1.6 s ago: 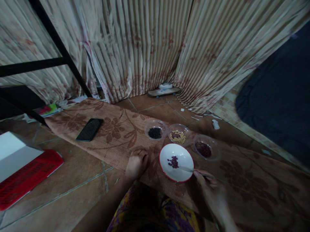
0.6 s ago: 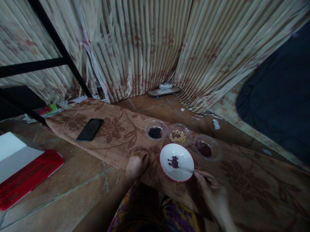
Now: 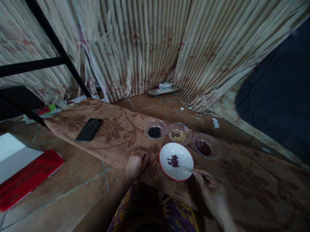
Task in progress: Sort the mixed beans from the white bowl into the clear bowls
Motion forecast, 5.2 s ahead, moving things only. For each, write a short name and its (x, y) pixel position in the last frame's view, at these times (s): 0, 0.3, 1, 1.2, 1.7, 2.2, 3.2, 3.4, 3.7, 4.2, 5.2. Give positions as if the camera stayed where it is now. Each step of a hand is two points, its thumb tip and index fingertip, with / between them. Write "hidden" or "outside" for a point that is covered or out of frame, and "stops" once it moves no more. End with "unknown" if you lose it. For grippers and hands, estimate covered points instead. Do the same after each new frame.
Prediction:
metal tweezers: (194, 171) (193, 171) (234, 161) (228, 163) (197, 171) (194, 174) (193, 174) (193, 174) (193, 174) (193, 173) (223, 164)
right hand: (194, 172)/(192, 171) (193, 172)/(191, 171) (234, 157)/(231, 160) (229, 161)/(227, 160) (202, 175)/(200, 171) (196, 175)/(194, 173) (195, 175)/(194, 174) (194, 174)/(193, 173) (195, 175)/(194, 173) (195, 174)/(194, 173) (223, 163)/(221, 162)

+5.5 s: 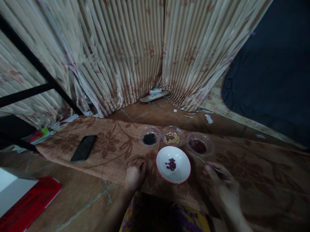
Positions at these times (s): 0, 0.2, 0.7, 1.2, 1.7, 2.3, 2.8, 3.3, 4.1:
metal tweezers: (208, 165) (195, 163) (194, 169) (192, 167) (191, 168) (191, 168) (190, 168) (212, 159) (192, 168)
right hand: (206, 165)/(207, 164) (200, 168)/(198, 165) (197, 170)/(195, 167) (194, 171)/(191, 168) (192, 171)/(189, 168) (191, 171)/(188, 169) (191, 171)/(188, 169) (210, 161)/(208, 159) (193, 171)/(191, 169)

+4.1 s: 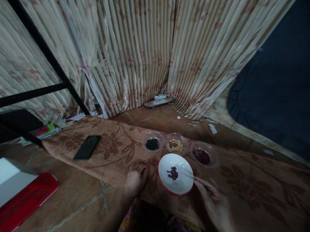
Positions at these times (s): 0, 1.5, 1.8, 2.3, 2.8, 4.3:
metal tweezers: (196, 179) (229, 167) (223, 175) (194, 180) (194, 179) (190, 174)
right hand: (197, 183)/(194, 180) (226, 169)/(225, 169) (222, 177)/(222, 175) (197, 183)/(194, 181) (195, 182)/(193, 180) (192, 178)/(190, 176)

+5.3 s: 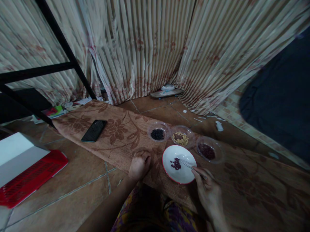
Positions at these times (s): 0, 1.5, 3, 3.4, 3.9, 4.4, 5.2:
metal tweezers: (194, 168) (195, 173) (196, 178) (194, 176) (186, 161) (196, 177) (194, 179)
right hand: (194, 172)/(192, 170) (195, 174)/(192, 172) (199, 179)/(197, 177) (196, 180)/(195, 178) (184, 157)/(183, 159) (193, 177)/(193, 176) (190, 180)/(189, 179)

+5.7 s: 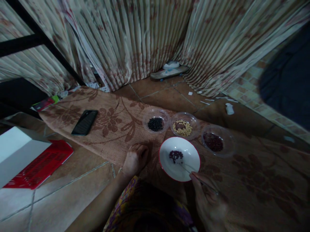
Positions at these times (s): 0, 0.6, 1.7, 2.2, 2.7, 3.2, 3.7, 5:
metal tweezers: (196, 176) (197, 172) (200, 171) (199, 171) (264, 168) (224, 169) (200, 167) (201, 168)
right hand: (192, 178)/(191, 177) (193, 172)/(192, 171) (195, 173)/(195, 172) (194, 174)/(194, 173) (245, 158)/(244, 161) (216, 168)/(216, 165) (198, 169)/(195, 167) (201, 170)/(199, 167)

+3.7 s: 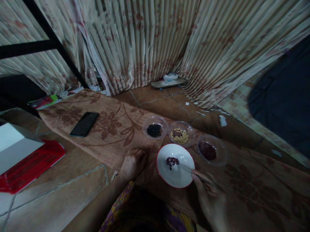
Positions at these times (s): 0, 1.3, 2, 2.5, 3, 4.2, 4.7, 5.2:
metal tweezers: (196, 174) (196, 175) (217, 173) (193, 176) (192, 176) (225, 171) (194, 174) (193, 172)
right hand: (193, 176)/(191, 174) (196, 177)/(194, 174) (213, 173)/(214, 172) (190, 176)/(191, 175) (188, 176)/(188, 175) (220, 169)/(219, 169) (193, 176)/(190, 173) (191, 175)/(189, 172)

